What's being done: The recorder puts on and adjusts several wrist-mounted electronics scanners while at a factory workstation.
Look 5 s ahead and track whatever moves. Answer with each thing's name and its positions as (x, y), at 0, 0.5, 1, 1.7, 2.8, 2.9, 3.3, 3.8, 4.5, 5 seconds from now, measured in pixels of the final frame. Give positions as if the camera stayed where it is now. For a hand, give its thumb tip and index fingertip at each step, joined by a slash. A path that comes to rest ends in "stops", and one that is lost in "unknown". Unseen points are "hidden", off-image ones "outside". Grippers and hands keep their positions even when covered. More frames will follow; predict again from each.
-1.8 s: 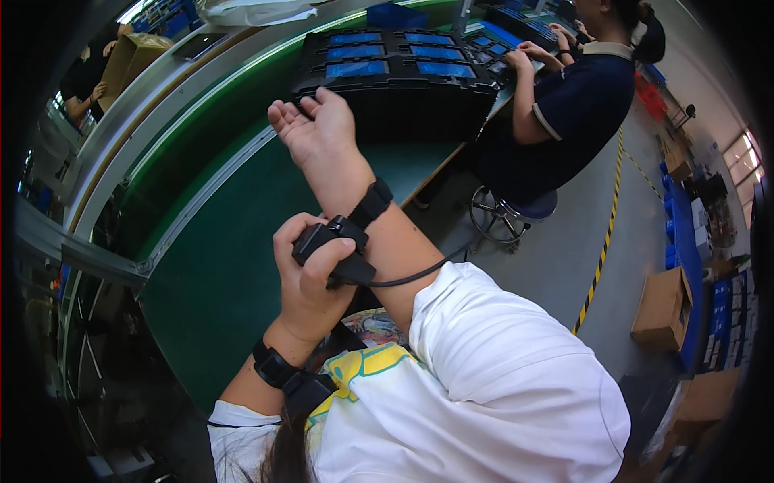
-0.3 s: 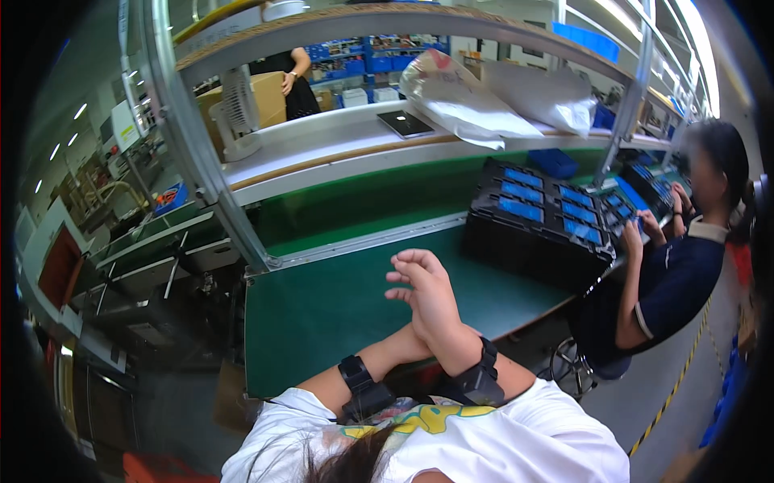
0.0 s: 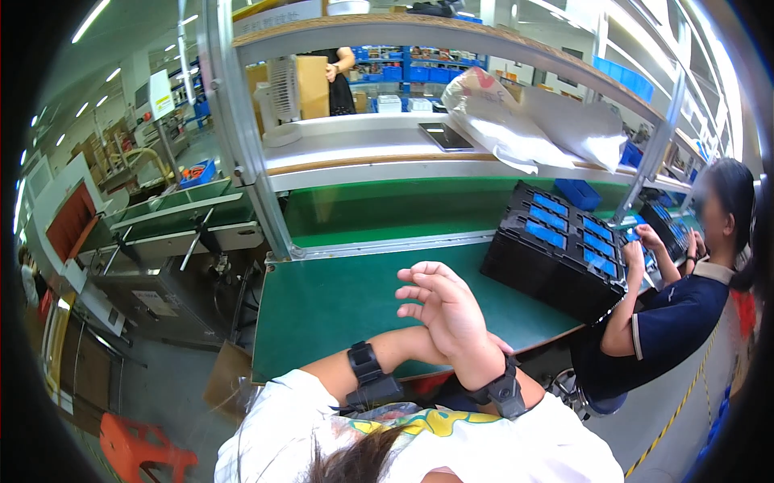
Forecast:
left hand: (482, 346)/(496, 340) (504, 382)/(520, 379) (497, 370)/(501, 368) (453, 380)/(460, 365) (453, 362)/(471, 338) (453, 364)/(472, 340) (466, 350)/(484, 312) (388, 248)/(393, 252) (391, 250)/(399, 252) (390, 246)/(393, 254)
right hand: (424, 276)/(417, 274) (424, 301)/(410, 307) (462, 260)/(472, 244) (459, 273)/(458, 273) (454, 267)/(450, 267) (453, 270)/(450, 269) (439, 271)/(439, 270) (434, 272)/(432, 273) (382, 294)/(380, 314) (402, 287)/(393, 299)

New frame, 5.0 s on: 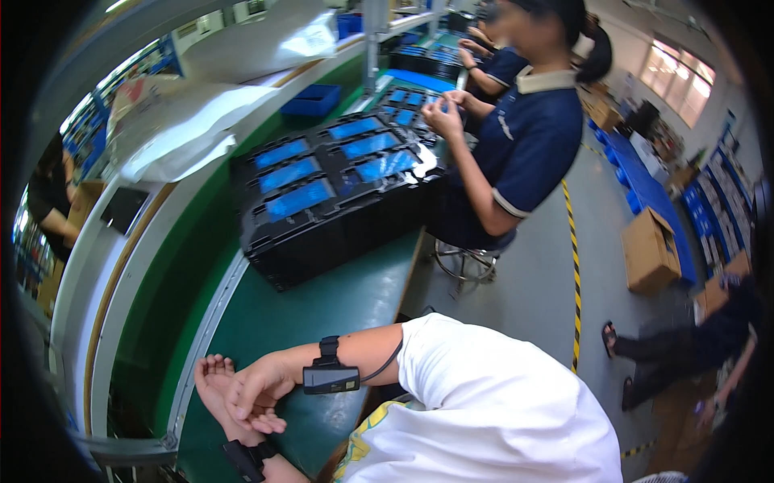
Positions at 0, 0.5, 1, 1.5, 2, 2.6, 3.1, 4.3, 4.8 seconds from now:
left hand: (195, 364)/(206, 366) (233, 330)/(285, 302) (603, 451)/(691, 342) outside/(622, 436) unknown
right hand: (242, 416)/(253, 429) (664, 379)/(556, 291) (679, 380)/(682, 356) (679, 333)/(689, 344) unknown

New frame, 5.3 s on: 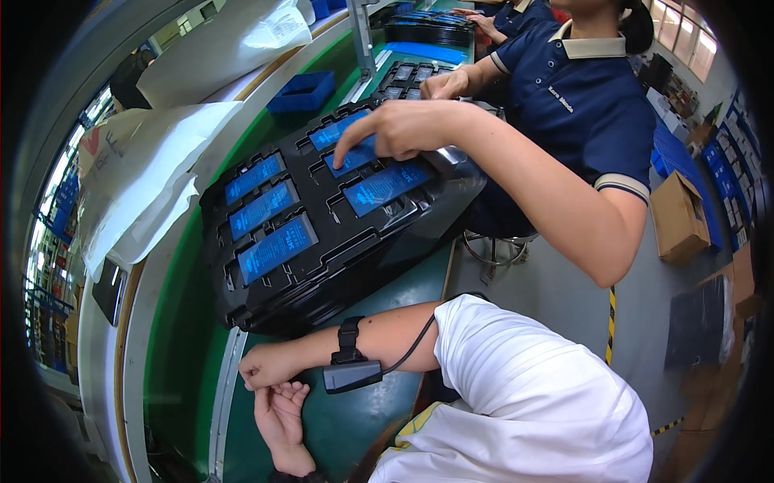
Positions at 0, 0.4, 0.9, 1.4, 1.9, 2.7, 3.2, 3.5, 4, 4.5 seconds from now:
left hand: (260, 384)/(275, 386) (260, 389)/(273, 389) (261, 388)/(274, 390) (262, 386)/(274, 389) (262, 387)/(274, 390) (266, 382)/(282, 378) (272, 380)/(287, 376) (269, 383)/(287, 379) (266, 384)/(281, 385) (265, 385)/(279, 386)

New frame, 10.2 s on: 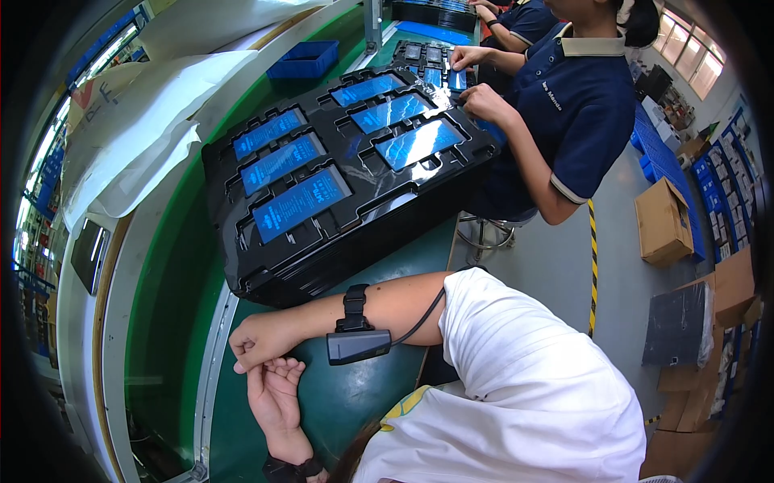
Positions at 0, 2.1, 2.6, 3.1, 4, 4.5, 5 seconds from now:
left hand: (253, 359)/(269, 363) (253, 357)/(269, 359) (253, 358)/(268, 360) (253, 357)/(270, 357) (252, 353)/(271, 338) (260, 350)/(280, 341) (262, 346)/(278, 334)
right hand: (242, 373)/(255, 362) (242, 370)/(254, 360) (242, 370)/(254, 360) (242, 369)/(255, 359) (242, 365)/(253, 355) (245, 357)/(257, 349) (248, 355)/(259, 347)

